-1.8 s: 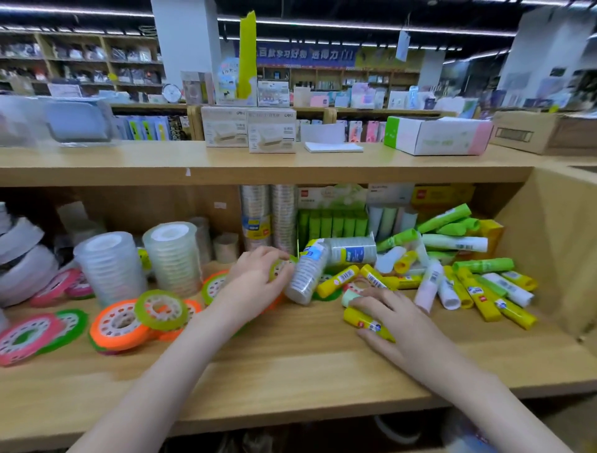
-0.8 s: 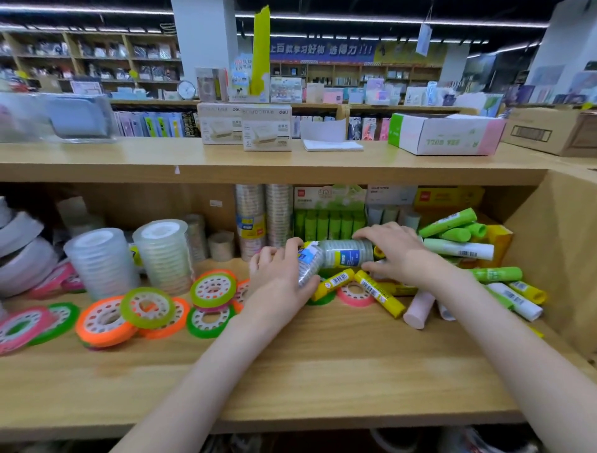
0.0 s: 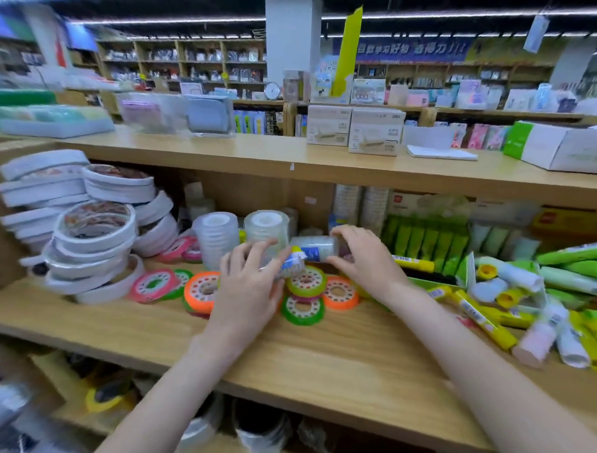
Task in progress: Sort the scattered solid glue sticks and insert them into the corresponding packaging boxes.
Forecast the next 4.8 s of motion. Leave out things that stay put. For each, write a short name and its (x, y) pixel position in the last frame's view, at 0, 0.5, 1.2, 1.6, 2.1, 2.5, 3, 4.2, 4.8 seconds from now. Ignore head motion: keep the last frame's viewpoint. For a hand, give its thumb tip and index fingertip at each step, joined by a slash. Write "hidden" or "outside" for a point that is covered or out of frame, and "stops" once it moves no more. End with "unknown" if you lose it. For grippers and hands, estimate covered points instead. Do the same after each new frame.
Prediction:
yellow glue stick: (423, 298) (423, 298) (425, 263) (429, 258) (514, 249) (521, 265) (526, 260) stops
yellow glue stick: (476, 308) (475, 305) (492, 298) (499, 270) stops
green tape roll: (410, 300) (410, 300) (410, 300) (410, 300) (410, 300) (410, 300) (410, 300) (385, 322) (313, 343)
pink tape roll: (448, 311) (448, 311) (448, 311) (448, 311) (448, 311) (448, 311) (448, 311) (429, 322) (350, 271)
left hand: (276, 282)/(283, 249) (345, 292)/(361, 265) (412, 272)/(415, 252) (428, 260)/(434, 242) (505, 254)/(514, 228) (504, 285)/(514, 256) (498, 248)/(503, 230) (379, 345)/(382, 333) (296, 359)/(294, 347)
right hand: (324, 254)/(328, 230) (460, 310)/(452, 286) (532, 322)/(531, 309) (545, 283)/(536, 271) outside (574, 367)/(567, 347) (561, 374)/(559, 344) (428, 332)/(414, 298) (360, 297)/(352, 289)

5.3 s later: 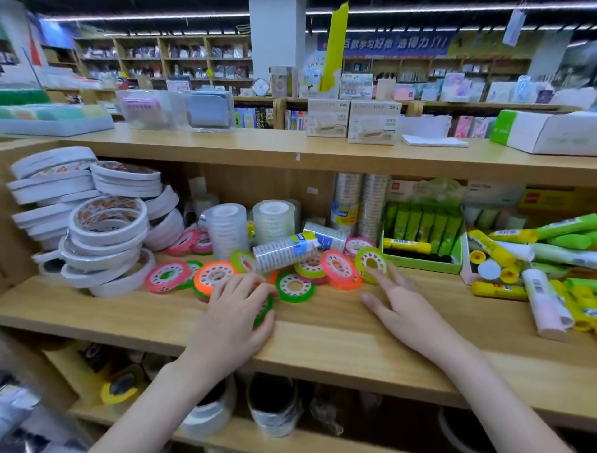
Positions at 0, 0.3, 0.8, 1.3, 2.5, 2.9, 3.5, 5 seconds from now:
long sleeve of clear tape rolls: (285, 251) (285, 251) (285, 251) (279, 251) (279, 252) (279, 252) (279, 252) (262, 256)
pale pink glue stick: (543, 303) (543, 303) (543, 303) hidden hidden (549, 297) (552, 295) (480, 313)
green tape roll: (262, 308) (260, 307) (252, 306) (246, 306) stops
pink tape roll: (340, 267) (331, 267) (321, 279) stops
yellow-green tape roll: (370, 264) (350, 279) (340, 289) (347, 304) stops
left hand: (274, 311)/(274, 297) (269, 299)/(276, 285) (272, 289)/(274, 277) (241, 285)/(236, 268) (362, 265)/(371, 254) (478, 279)/(485, 255) (496, 291)/(500, 261) (316, 266)/(309, 268)
right hand: (360, 291)/(359, 260) (357, 297)/(344, 270) (343, 286)/(328, 274) (284, 267)/(276, 220) (507, 296)/(503, 280) (544, 308)/(538, 284) (518, 314)/(518, 272) (325, 245)/(322, 221)

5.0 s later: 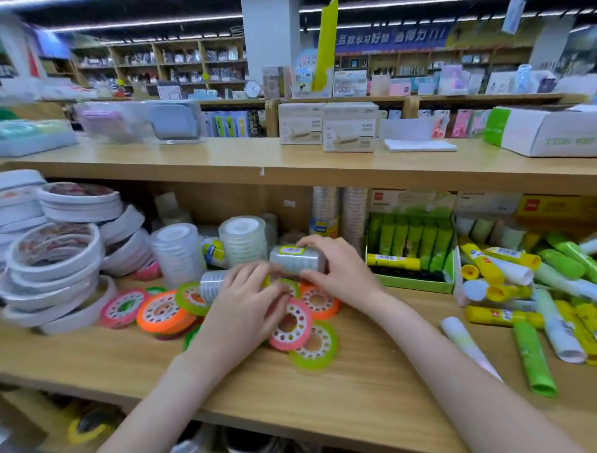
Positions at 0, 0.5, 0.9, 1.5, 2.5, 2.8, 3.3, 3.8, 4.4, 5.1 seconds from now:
yellow glue stick: (512, 256) (512, 256) (512, 256) (512, 256) (532, 251) (534, 287) (509, 330) (497, 333) (497, 333) (436, 322)
yellow glue stick: (508, 292) (508, 292) (508, 292) (508, 292) (508, 292) (508, 292) (508, 292) (508, 292) (530, 311) (493, 308)
pale pink glue stick: (469, 347) (469, 347) (469, 347) (491, 340) (520, 336) (520, 336) (520, 336) (494, 341) (506, 342) (456, 339)
green glue stick: (534, 357) (534, 357) (534, 357) (534, 357) (534, 357) (534, 357) (534, 357) (534, 357) (583, 360) (539, 279)
left hand: (287, 294)/(280, 294) (285, 277)/(278, 277) (327, 285)/(329, 275) (392, 264)/(393, 250) (473, 276)/(499, 267) (507, 274)/(480, 260) (480, 265)/(487, 247) (479, 357)/(485, 319) (497, 356)/(501, 322) (449, 349)/(428, 311)
right hand: (299, 266)/(297, 239) (306, 261)/(310, 241) (435, 307)/(443, 308) (485, 360)/(503, 349) (526, 259)/(530, 249) (525, 295)/(518, 285) (502, 390)/(508, 361) (563, 335)/(547, 326) outside/(591, 349) (538, 304)/(548, 268)

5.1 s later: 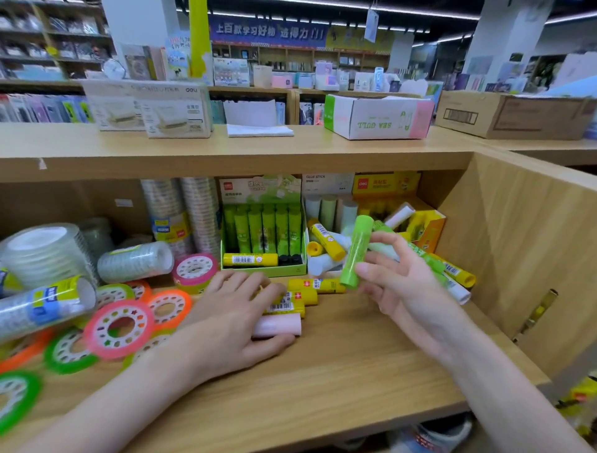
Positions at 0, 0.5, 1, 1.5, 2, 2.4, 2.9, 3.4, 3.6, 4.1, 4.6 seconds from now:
yellow glue stick: (250, 260) (250, 260) (250, 260) (243, 256) (261, 258) (270, 258) (268, 264) (287, 279) (283, 279) (278, 283) (266, 286)
yellow glue stick: (315, 286) (293, 284) (293, 284) (293, 284) (293, 284) (293, 284) (293, 284) (293, 284) (293, 284) (291, 295) (293, 298)
pale pink glue stick: (277, 326) (260, 298) (263, 295) (258, 294) (261, 293) (258, 292) (251, 297) (251, 299) (251, 299) (252, 301) (245, 308)
green glue stick: (356, 250) (292, 228) (288, 236) (280, 239) stops
green glue stick: (399, 235) (399, 235) (399, 235) (399, 235) (387, 234) (374, 210) (285, 233) (290, 243) stops
green glue stick: hidden hidden hidden hidden hidden (414, 252) (414, 252) (414, 252) (414, 252) (412, 252) (346, 219)
left hand: (293, 332)/(280, 297) (291, 308)/(275, 268) (287, 304)/(286, 283) (287, 305)/(287, 281) (290, 304)/(299, 267) (293, 302)/(295, 271) (280, 307)/(273, 283) (288, 303)/(291, 279) (288, 302)/(295, 282) (275, 310)/(267, 298) (280, 308)/(264, 297)
right hand: (348, 274)/(359, 239) (289, 233)/(283, 195) (299, 230)/(295, 216) (323, 235)/(304, 216) (378, 240)/(384, 223) (396, 211)/(398, 193) (300, 227)/(303, 217) (302, 228)/(293, 225) (311, 227)/(286, 212) (417, 260)/(413, 239) (348, 224)/(351, 206)

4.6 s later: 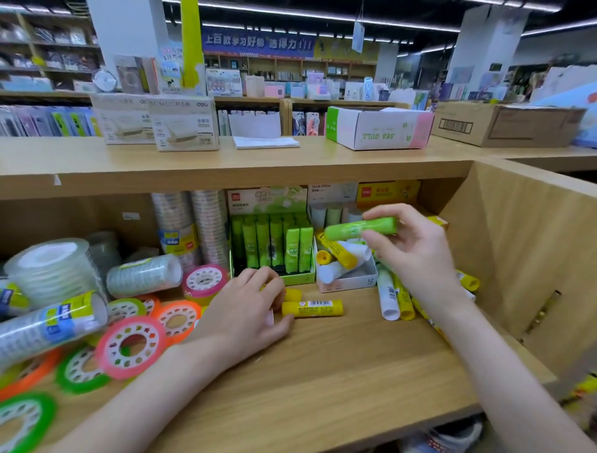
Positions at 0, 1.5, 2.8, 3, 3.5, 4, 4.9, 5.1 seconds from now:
green glue stick: (361, 228) (279, 247) stops
green glue stick: (436, 283) (436, 283) (432, 280) (444, 250) (306, 240) (266, 250) stops
left hand: (294, 317)/(277, 307) (294, 307)/(284, 279) (294, 313)/(286, 287) (293, 314)/(288, 286) (289, 304)/(275, 282) (284, 304)/(271, 278) (288, 299)/(273, 283) (289, 309)/(282, 284)
right hand: (360, 232)/(364, 216) (273, 243)/(281, 228) (433, 284)/(433, 267) (459, 258)/(457, 252) (320, 237)/(326, 215) (264, 245)/(270, 238) (424, 250)/(409, 251) (430, 272)/(434, 282)

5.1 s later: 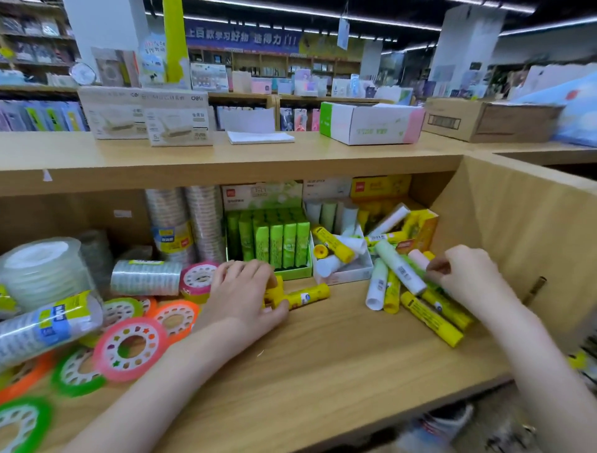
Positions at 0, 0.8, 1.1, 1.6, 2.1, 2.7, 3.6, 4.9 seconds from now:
yellow glue stick: (303, 297) (303, 297) (303, 297) (303, 297) (303, 297) (303, 297) (303, 297) (226, 310)
green glue stick: (422, 272) (429, 237) (395, 235) (320, 230) (255, 266) (262, 242) (242, 250) (253, 249)
left hand: (290, 302)/(280, 278) (292, 292)/(283, 274) (295, 290)/(283, 272) (270, 300)/(268, 273) (268, 298)/(257, 267) (267, 295)/(242, 261) (265, 297)/(240, 268) (334, 275)/(331, 249)
right hand: (423, 263)/(427, 273) (429, 239)/(429, 228) (416, 245)/(399, 225) (331, 235)/(337, 229) (251, 245)/(236, 252) (262, 253)/(252, 218) (280, 246)/(249, 222) (372, 248)/(363, 241)

